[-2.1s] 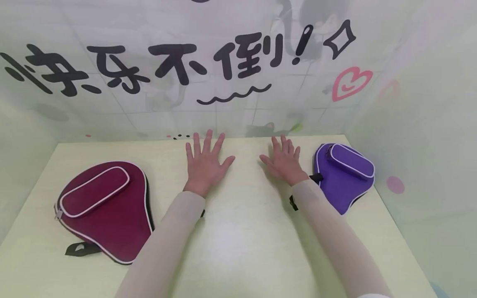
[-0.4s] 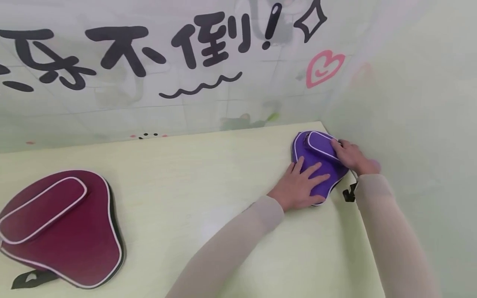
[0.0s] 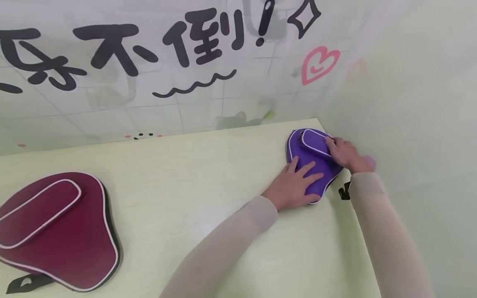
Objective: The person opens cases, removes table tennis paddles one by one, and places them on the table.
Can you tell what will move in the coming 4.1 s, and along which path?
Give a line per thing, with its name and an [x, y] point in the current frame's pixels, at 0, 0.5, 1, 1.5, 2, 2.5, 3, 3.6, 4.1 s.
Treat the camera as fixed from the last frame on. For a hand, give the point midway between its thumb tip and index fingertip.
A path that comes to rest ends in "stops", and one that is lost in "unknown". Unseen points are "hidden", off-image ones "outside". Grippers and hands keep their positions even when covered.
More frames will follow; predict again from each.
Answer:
purple paddle case: [313, 162] [296, 167] [268, 168] [242, 182] [222, 201] [218, 206] [217, 207] stops
left hand: [314, 185] [302, 190] [278, 193] [256, 209] [238, 232] [225, 210] unknown
right hand: [323, 137] [302, 137] [271, 137] [245, 147] [225, 165] [221, 168] [213, 158] [169, 171] [171, 180]

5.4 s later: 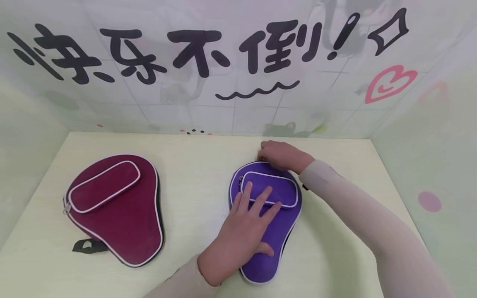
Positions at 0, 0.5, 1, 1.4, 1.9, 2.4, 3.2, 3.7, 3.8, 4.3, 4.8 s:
purple paddle case: [265, 215] [264, 216] [263, 200] [259, 189] stops
left hand: [271, 228] [271, 227] [270, 209] unknown
right hand: [255, 162] [271, 164] [274, 155] [284, 158] [293, 180] [286, 209] [257, 258] [237, 250] [237, 251] [254, 224] [293, 171]

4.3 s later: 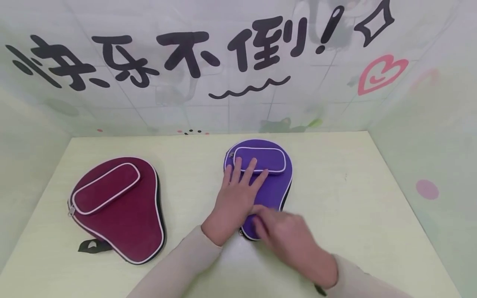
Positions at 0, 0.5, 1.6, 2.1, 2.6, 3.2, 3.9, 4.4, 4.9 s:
purple paddle case: [258, 185] [258, 184] [255, 173] [242, 183] [235, 183] stops
left hand: [262, 191] [281, 204] [271, 185] [219, 165] [192, 173] [208, 180] [209, 179] unknown
right hand: [250, 219] [290, 166] [283, 171] [288, 168] [288, 168] [290, 167] [282, 177] [267, 195] [270, 197]

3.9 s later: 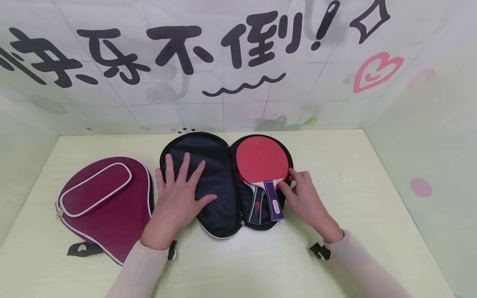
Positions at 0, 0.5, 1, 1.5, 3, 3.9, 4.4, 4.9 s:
light red paddle with purple handle: [265, 168] [264, 168] [264, 168] [266, 167] [355, 157] stops
deep red paddle with black handle: [256, 198] [256, 198] [256, 198] [256, 198] [256, 198] [256, 198] [256, 198] [258, 171]
right hand: [278, 176] [263, 195] [266, 196] [274, 187] [354, 177] [310, 181] [251, 209] [247, 212]

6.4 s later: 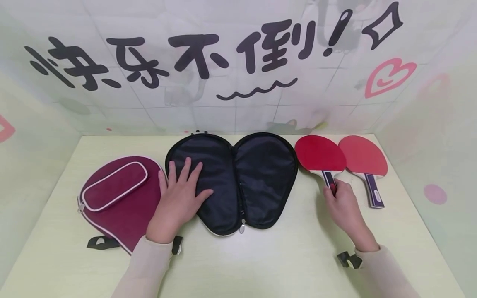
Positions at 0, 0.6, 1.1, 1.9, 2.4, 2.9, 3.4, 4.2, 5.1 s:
purple paddle case: hidden hidden [235, 182] [236, 181] [255, 177] [263, 176] stops
right hand: [321, 191] [314, 199] [303, 162] [282, 161] [285, 157] [286, 155] [288, 156] [234, 154] [154, 180]

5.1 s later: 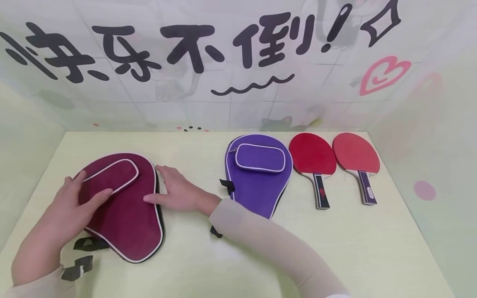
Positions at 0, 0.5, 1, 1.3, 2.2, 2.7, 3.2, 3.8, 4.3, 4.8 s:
maroon paddle case: [118, 204] [118, 205] [120, 205] [128, 198] [228, 171] [257, 180] [256, 181] stops
left hand: [88, 177] [90, 182] [93, 182] [100, 174] [200, 142] [237, 158] [262, 180] [267, 188] stops
right hand: [145, 179] [138, 187] [138, 187] [145, 181] [246, 161] [275, 176] [275, 180] [281, 173] [239, 135] [219, 141]

